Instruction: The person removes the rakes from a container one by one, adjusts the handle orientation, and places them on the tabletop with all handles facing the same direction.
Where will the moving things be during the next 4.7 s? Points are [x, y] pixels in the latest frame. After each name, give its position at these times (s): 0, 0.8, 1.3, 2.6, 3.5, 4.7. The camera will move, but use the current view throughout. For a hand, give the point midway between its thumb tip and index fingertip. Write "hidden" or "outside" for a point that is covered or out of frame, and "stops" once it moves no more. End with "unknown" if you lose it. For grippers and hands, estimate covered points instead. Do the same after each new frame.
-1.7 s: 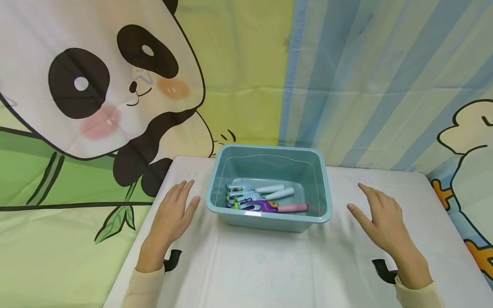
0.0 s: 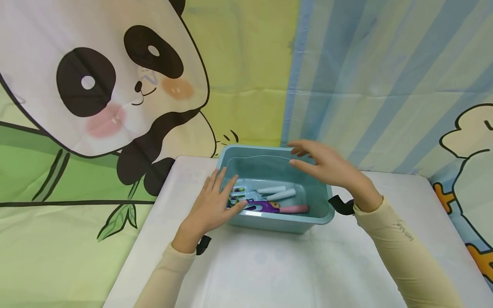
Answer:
light blue hand rake: [259, 191] [259, 191] [259, 191] [263, 187] [276, 171] [356, 177]
right hand: [287, 154] [256, 173] [259, 185] [265, 190] [277, 176] [354, 183]

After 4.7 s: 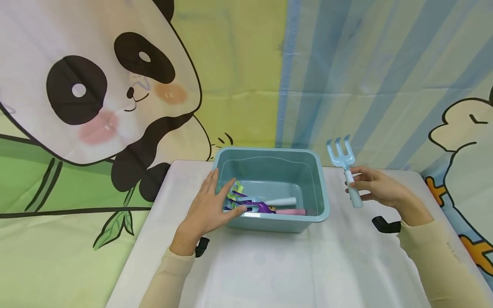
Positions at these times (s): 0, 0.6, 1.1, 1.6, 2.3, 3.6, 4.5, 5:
light blue hand rake: [348, 174] [350, 191] [349, 197] [347, 197] [343, 195] stops
right hand: [348, 180] [348, 196] [347, 203] [347, 202] [349, 197] [295, 155] [258, 177] [257, 188]

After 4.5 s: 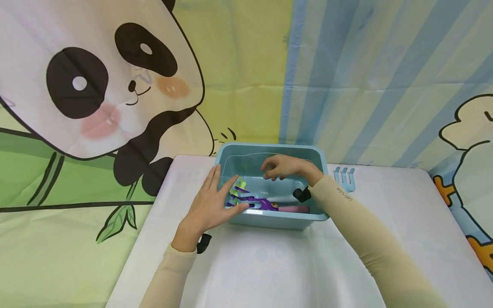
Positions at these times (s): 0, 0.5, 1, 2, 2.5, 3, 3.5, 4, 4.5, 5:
light blue hand rake: [269, 199] [269, 199] [269, 199] [270, 192] [269, 185] [275, 170] [286, 155] [312, 152] [352, 165] [372, 186]
right hand: [261, 174] [260, 185] [268, 199] [271, 194] [268, 186] [274, 171] [287, 159] [313, 155] [352, 167] [371, 189]

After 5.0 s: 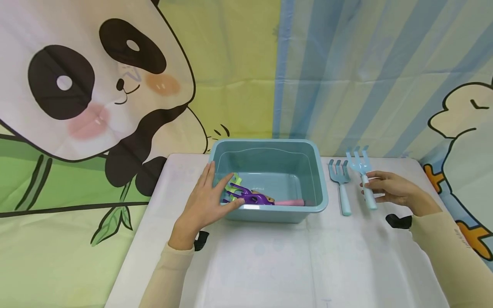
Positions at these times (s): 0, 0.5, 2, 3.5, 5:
right hand: [364, 181] [364, 190] [369, 183] [288, 150] [264, 201]

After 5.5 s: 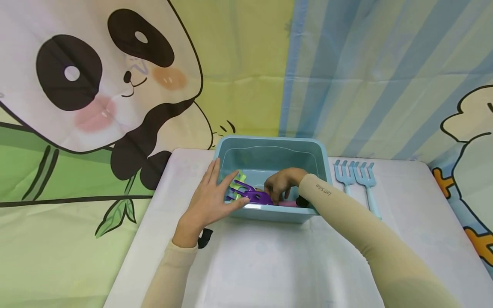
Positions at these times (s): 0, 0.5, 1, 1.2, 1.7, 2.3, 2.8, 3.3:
purple rake with pink handle: [273, 202] [271, 203] [270, 203] [270, 201] [270, 191] [275, 171] [297, 150] [352, 155]
right hand: [270, 202] [269, 206] [268, 208] [268, 205] [263, 190] [268, 163] [295, 145] [352, 151]

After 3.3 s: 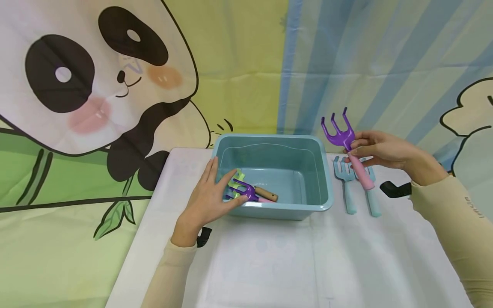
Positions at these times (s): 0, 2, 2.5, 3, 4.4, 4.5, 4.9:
purple rake with pink handle: [350, 152] hidden hidden [389, 189] stops

